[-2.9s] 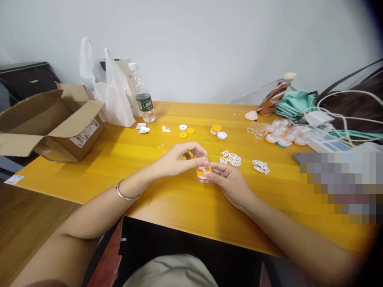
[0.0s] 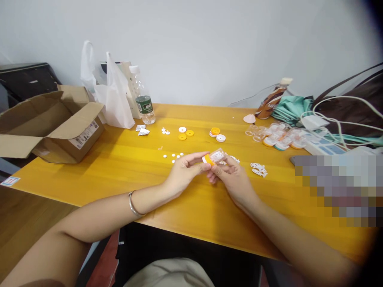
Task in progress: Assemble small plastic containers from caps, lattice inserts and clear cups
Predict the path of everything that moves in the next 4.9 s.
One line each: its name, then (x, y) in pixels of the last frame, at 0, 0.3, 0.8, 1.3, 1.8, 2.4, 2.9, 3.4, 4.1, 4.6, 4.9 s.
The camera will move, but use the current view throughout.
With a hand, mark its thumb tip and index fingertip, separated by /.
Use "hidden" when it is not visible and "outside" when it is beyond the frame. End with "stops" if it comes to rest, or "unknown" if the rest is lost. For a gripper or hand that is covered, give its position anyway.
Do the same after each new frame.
clear container with orange and white cap: (214, 158) (213, 163) (207, 174) (207, 170) (204, 175) (206, 171) (208, 172) (210, 172) (207, 166) (204, 161) (204, 160)
left hand: (212, 165)/(212, 154) (213, 169)/(213, 158) (203, 174)/(208, 173) (204, 171)/(209, 167) (200, 169)/(205, 175) (208, 175)/(209, 167) (207, 172)/(209, 168) (208, 174)/(208, 167) (204, 168)/(205, 162) (201, 167)/(199, 162) (205, 169)/(200, 164)
right hand: (210, 165)/(211, 162) (218, 158)/(218, 159) (213, 179)/(207, 175) (212, 170)/(211, 167) (214, 178)/(205, 173) (210, 166)/(217, 174) (210, 165)/(221, 175) (214, 163)/(217, 174) (213, 166)/(215, 163) (206, 172)/(211, 158) (208, 167)/(205, 161)

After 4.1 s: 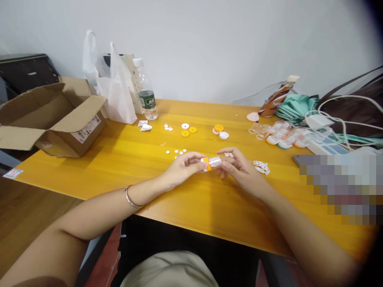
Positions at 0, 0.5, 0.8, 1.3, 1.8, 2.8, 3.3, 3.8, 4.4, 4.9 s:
clear container with orange and white cap: (212, 163) (209, 157) (209, 157) (210, 162) (208, 166) (210, 160) (213, 160) (215, 164) (214, 162) (294, 124)
left hand: (209, 164)/(209, 159) (206, 163)/(203, 158) (210, 166)/(205, 160) (207, 156)/(215, 150) (210, 160)/(209, 148) (212, 167)/(207, 151) (212, 167)/(210, 152) (214, 170)/(214, 155) (211, 168)/(215, 154) (214, 182)/(222, 166)
right hand: (218, 163)/(219, 160) (210, 169)/(215, 155) (213, 164)/(209, 157) (217, 164)/(218, 158) (213, 170)/(220, 162) (213, 168)/(223, 161) (219, 164)/(217, 162) (220, 164)/(211, 164) (208, 164)/(209, 157) (289, 124)/(303, 116)

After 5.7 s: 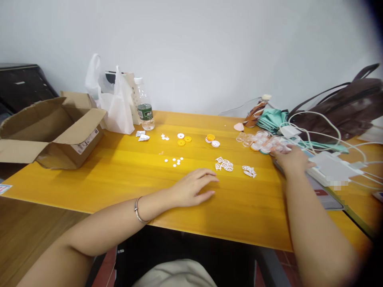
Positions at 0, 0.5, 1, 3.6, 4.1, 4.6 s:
white gear with shaft: (167, 139) (167, 139) (167, 138) (195, 168) stops
left hand: (214, 194)/(221, 182) (212, 203)/(216, 194) (166, 139)/(168, 138) (106, 242)/(102, 229) (105, 241)/(99, 229) (160, 156)/(160, 158)
right hand: (273, 149)/(285, 148) (226, 152)/(226, 152) (199, 188)/(201, 193) unknown

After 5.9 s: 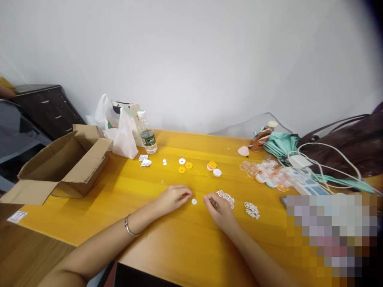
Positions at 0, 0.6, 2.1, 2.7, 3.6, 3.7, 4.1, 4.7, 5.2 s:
orange disc with center hole: (182, 170) (182, 170) (182, 170) (182, 170) (184, 171) (186, 173) (197, 206) stops
left hand: (190, 196)/(192, 198) (195, 201)/(197, 203) (193, 206)/(196, 208) (189, 198)/(192, 199) (184, 177)/(185, 179) (186, 179)/(186, 180) (191, 217)/(198, 216) (192, 209)/(197, 208) (194, 210)/(197, 209)
right hand: (205, 199)/(207, 206) (197, 206)/(197, 204) (195, 208)/(194, 206) (194, 208)/(194, 208) (195, 208)/(193, 206) (196, 208)/(193, 206) (198, 210)/(197, 205) stops

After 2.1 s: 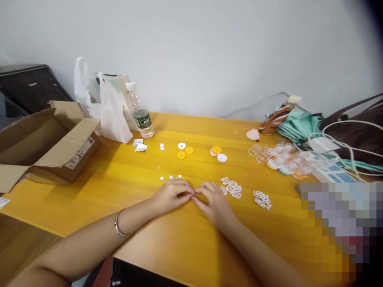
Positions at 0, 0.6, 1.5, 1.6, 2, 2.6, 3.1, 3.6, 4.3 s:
orange disc with center hole: (181, 155) (181, 155) (184, 155) (186, 158) (197, 194) (197, 195) (197, 195) (197, 191) (195, 189)
left hand: (193, 194)/(196, 196) (189, 185)/(191, 186) (183, 162)/(184, 164) (185, 164)/(186, 165) (190, 206)/(198, 205) (191, 197)/(197, 196) (194, 197)/(198, 197) (186, 199)/(193, 193) (182, 199)/(193, 191)

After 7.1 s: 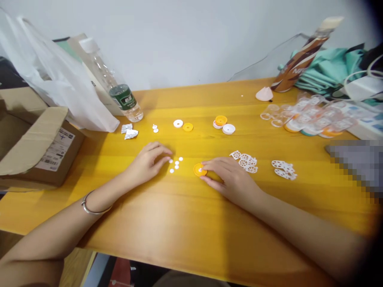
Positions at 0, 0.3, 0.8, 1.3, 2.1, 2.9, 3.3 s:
orange disc with center hole: (200, 170) (199, 171) (197, 174) stops
small white gear: (171, 161) (171, 159) (188, 169) (195, 175) stops
small white gear: (181, 159) (181, 159) (181, 159) (181, 159) (183, 159) (203, 170) (201, 176)
left hand: (170, 158)/(173, 155) (170, 159)/(173, 159) (183, 172)/(188, 169) (188, 179)/(196, 177) (183, 161)/(184, 160) (199, 179)/(196, 167) (199, 184)/(201, 170)
right hand: (205, 175)/(204, 172) (205, 176)/(203, 171) (203, 179)/(201, 174) (202, 180)/(201, 175) (200, 185)/(200, 174) (211, 173)/(206, 175) (210, 179)/(204, 179)

